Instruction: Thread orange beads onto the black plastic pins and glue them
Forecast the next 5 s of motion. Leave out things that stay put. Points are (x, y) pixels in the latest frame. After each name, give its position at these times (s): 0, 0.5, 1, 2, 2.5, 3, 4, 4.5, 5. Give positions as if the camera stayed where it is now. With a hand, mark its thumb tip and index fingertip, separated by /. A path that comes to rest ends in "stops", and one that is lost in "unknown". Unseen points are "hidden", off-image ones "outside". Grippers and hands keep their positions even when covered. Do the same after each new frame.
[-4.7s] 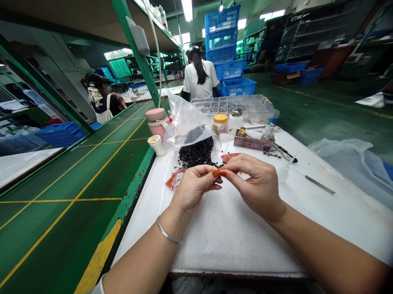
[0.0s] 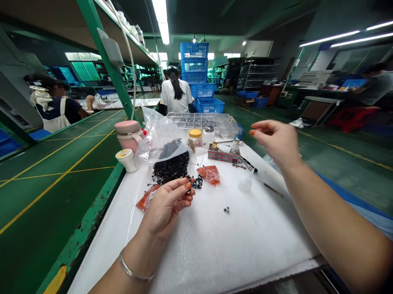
small black plastic pin piece: (189, 189) (193, 185) (199, 186) (191, 183) (187, 183) (187, 182) (178, 180) (180, 181) (184, 183)
thin metal rod: hidden (241, 139) (229, 168) (255, 136) (240, 143) (231, 147) hidden hidden hidden
left hand: (193, 185)/(192, 182) (193, 183)/(195, 186) (198, 188)/(202, 187) (194, 183)/(194, 182) (190, 183)/(186, 180) (191, 185)/(189, 185) (181, 180)/(176, 177) (184, 183)/(178, 179) (188, 185)/(182, 182)
right hand: (251, 132)/(251, 129) (246, 130)/(246, 131) (248, 154)/(243, 156) (276, 125)/(271, 128) (244, 135)/(243, 139) (237, 145)/(234, 142) (221, 182)/(219, 187) (217, 184)/(219, 188) (210, 195)/(207, 201)

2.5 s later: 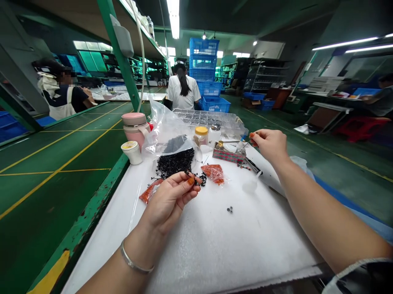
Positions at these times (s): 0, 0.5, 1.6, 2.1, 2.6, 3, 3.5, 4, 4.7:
small black plastic pin piece: (193, 179) (194, 178) (185, 175) (187, 176) (191, 178) (192, 179) (197, 182) stops
left hand: (196, 179)/(192, 176) (198, 181)/(196, 181) (188, 175)/(183, 172) (191, 178)/(185, 174) (195, 181)/(189, 177) (197, 180)/(191, 178) (202, 183)/(195, 182) stops
right hand: (252, 135)/(250, 140) (248, 144)/(245, 141) (225, 180)/(223, 186) (221, 183)/(222, 187) (214, 193)/(211, 198) (212, 193)/(209, 193) (209, 188)/(206, 188) (209, 188)/(209, 191) (216, 198)/(211, 205)

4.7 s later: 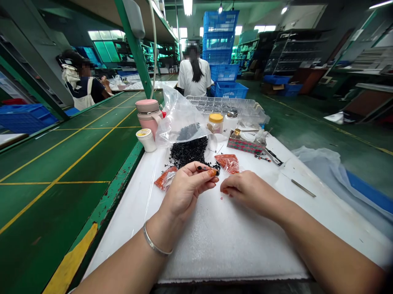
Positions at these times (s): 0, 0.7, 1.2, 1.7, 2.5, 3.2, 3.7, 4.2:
small black plastic pin piece: (211, 171) (206, 168) stops
white needle-tip glue bottle: (272, 174) (267, 174) hidden hidden (269, 178) (268, 179) (268, 179) (283, 163)
left hand: (217, 171)/(210, 171) (212, 169)/(206, 168) (208, 167)/(203, 166) stops
right hand: (231, 188)/(225, 195) (263, 178)/(260, 174) unknown

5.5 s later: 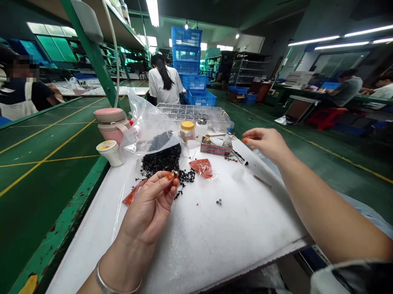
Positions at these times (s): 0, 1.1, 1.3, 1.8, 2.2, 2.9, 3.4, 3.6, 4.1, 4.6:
small black plastic pin piece: (174, 174) (172, 173) (171, 173) (183, 177) (186, 178) stops
tiny orange bead: (197, 204) (197, 206) (197, 206) (188, 175) (188, 177) hidden hidden hidden hidden hidden
left hand: (171, 179)/(167, 174) (169, 175)/(164, 172) (171, 175)/(165, 173) (184, 178)/(179, 178) (185, 178)/(181, 179) stops
right hand: (244, 142)/(243, 138) (203, 201)/(201, 206) (203, 200)/(200, 206) (188, 173)/(190, 179) (189, 176)/(191, 182) (191, 176)/(191, 181) (187, 175)/(189, 180) (186, 175)/(188, 179) (187, 174)/(189, 180) (188, 174)/(192, 178)

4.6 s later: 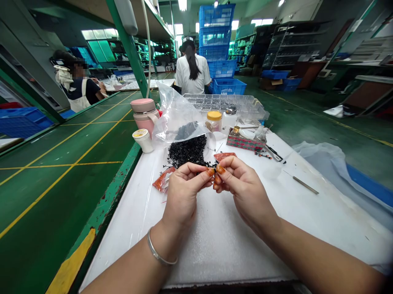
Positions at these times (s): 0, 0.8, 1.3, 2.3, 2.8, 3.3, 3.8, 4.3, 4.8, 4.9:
small black plastic pin piece: (214, 169) (213, 170) (207, 167) (218, 173) (220, 176) stops
left hand: (214, 170)/(209, 172) (214, 171)/(209, 172) (206, 170)/(199, 166) (215, 175)/(210, 167) (217, 177)/(213, 168) (217, 177)/(213, 167) (218, 177)/(212, 167) (218, 177)/(212, 167) (221, 179)/(213, 168) (221, 180)/(213, 168)
right hand: (217, 166)/(220, 171) (217, 171)/(211, 167) (322, 125)/(312, 119) (221, 174)/(221, 173) (223, 175)/(223, 177) (224, 176)/(223, 178) (224, 176)/(224, 180) (222, 176)/(222, 178) (223, 178)/(224, 181) (223, 178)/(224, 182)

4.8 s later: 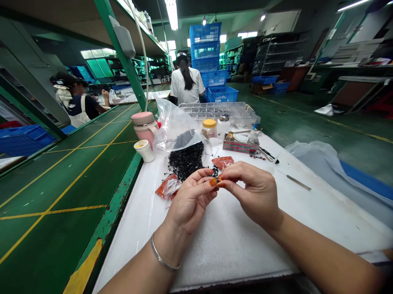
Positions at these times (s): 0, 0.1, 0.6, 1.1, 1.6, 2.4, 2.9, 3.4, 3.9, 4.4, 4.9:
small black plastic pin piece: (218, 180) (218, 180) (217, 179) (217, 179) (217, 179) (208, 174) (209, 175) (209, 174) (210, 173) (209, 174) (206, 172)
thin metal rod: hidden hidden hidden hidden hidden hidden hidden (265, 127) (234, 159) (275, 118) (262, 126)
left hand: (217, 181)/(210, 172) (218, 182)/(211, 172) (216, 180)/(209, 171) (214, 180)/(209, 170) (216, 180)/(209, 170) (205, 177)/(201, 167) (208, 176)/(202, 167) (208, 176)/(202, 166) (208, 176)/(202, 167) (208, 175)/(202, 166) (205, 172)/(199, 164)
right hand: (219, 180)/(220, 182) (219, 180)/(220, 183) (219, 180)/(218, 181) (220, 179)/(217, 180) (220, 180)/(217, 181) (259, 133)/(261, 131) (254, 133)/(253, 130) (293, 104)/(287, 108) (258, 140)/(255, 141) (302, 100)/(297, 105) (266, 115)/(263, 121)

